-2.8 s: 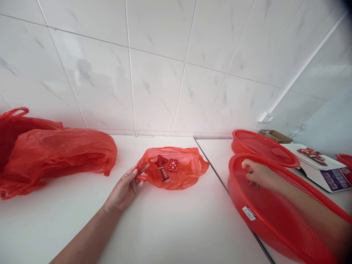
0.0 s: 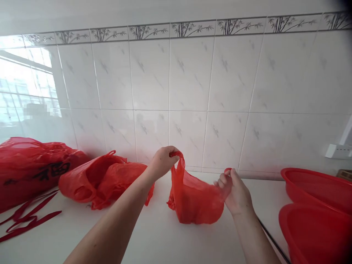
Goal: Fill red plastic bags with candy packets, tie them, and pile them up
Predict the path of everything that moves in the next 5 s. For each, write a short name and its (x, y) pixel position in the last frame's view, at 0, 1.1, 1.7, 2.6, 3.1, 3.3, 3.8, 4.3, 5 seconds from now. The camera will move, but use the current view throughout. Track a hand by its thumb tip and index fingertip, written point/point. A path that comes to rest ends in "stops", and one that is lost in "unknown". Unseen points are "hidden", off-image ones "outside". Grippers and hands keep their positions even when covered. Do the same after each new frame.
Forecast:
small red plastic bag: (196, 199) (191, 217) (189, 218) (190, 214) (187, 215) (185, 217) (190, 223) (191, 222) (187, 225)
left hand: (178, 158)/(180, 158) (183, 191)/(184, 197) (180, 198)/(178, 202) (173, 244)/(171, 198) unknown
right hand: (232, 169)/(227, 175) (190, 189)/(181, 194) (190, 194)/(182, 189) (209, 209)/(210, 188) (186, 220)/(185, 213) (189, 214)/(187, 211) (198, 200)/(189, 210) (203, 196)/(200, 199) (192, 207)/(185, 209)

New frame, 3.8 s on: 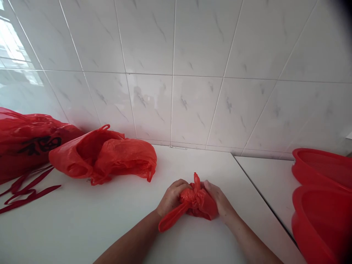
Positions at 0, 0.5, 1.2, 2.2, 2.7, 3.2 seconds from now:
small red plastic bag: (197, 202) (198, 201) (194, 205) (199, 211) (195, 216) (195, 214)
left hand: (192, 200)/(195, 194) (187, 194)/(190, 182) (180, 179)/(180, 188) (191, 195)/(195, 192) (188, 195)/(194, 200) (191, 199)/(192, 206)
right hand: (207, 182)/(196, 190) (213, 177)/(208, 179) (202, 189)/(192, 189) (201, 191)/(199, 199) (198, 203)/(198, 201) (202, 197)/(196, 197)

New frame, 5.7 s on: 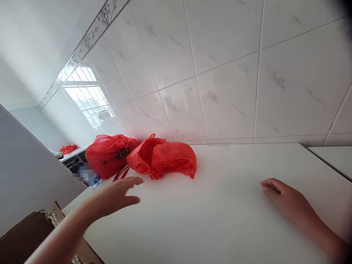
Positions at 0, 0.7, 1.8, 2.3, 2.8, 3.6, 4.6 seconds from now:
small red plastic bag: hidden hidden hidden hidden hidden (176, 120) (236, 178)
large crumpled red plastic bag: (173, 159) (174, 159) hidden hidden (171, 163) (166, 169) (166, 169)
left hand: (137, 197)/(143, 181) (187, 168)/(189, 168) unknown
right hand: (265, 188)/(263, 189) (266, 187)/(264, 189) (265, 188)/(263, 191) (266, 188)/(265, 193) (266, 189)/(264, 192) (255, 192)/(248, 189) (248, 190)/(246, 183)

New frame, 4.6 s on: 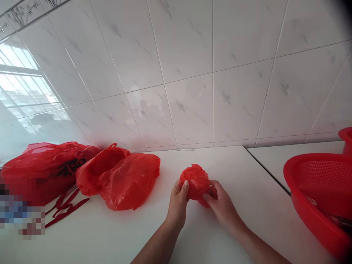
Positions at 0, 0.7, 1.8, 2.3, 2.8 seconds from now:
small red plastic bag: (195, 183) (199, 188) (199, 208) (202, 197) (206, 205)
left hand: (186, 179)/(193, 180) (187, 195)/(190, 177) (178, 181)/(179, 187) (163, 167)/(161, 167) (175, 192)/(173, 198)
right hand: (205, 192)/(204, 185) (218, 185)/(210, 180) (225, 213)/(226, 222) (211, 193)/(210, 197) unknown

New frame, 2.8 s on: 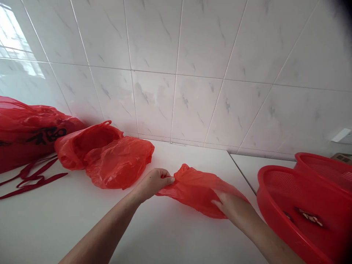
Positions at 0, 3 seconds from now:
left hand: (174, 177)/(170, 182) (173, 181)/(169, 190)

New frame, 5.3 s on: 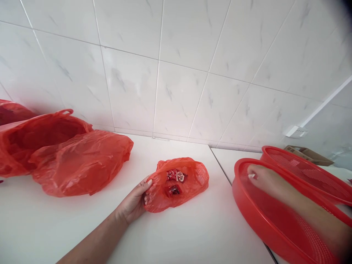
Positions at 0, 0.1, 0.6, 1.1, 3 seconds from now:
small red plastic bag: (176, 183) (176, 184) (173, 186) (174, 185) (164, 185)
red and white candy packet: hidden (260, 162) (165, 186) (165, 186) hidden
left hand: (153, 181)/(158, 182) (153, 181)/(159, 180) (152, 181)/(158, 182) (149, 180)/(157, 175) (154, 194)/(154, 184)

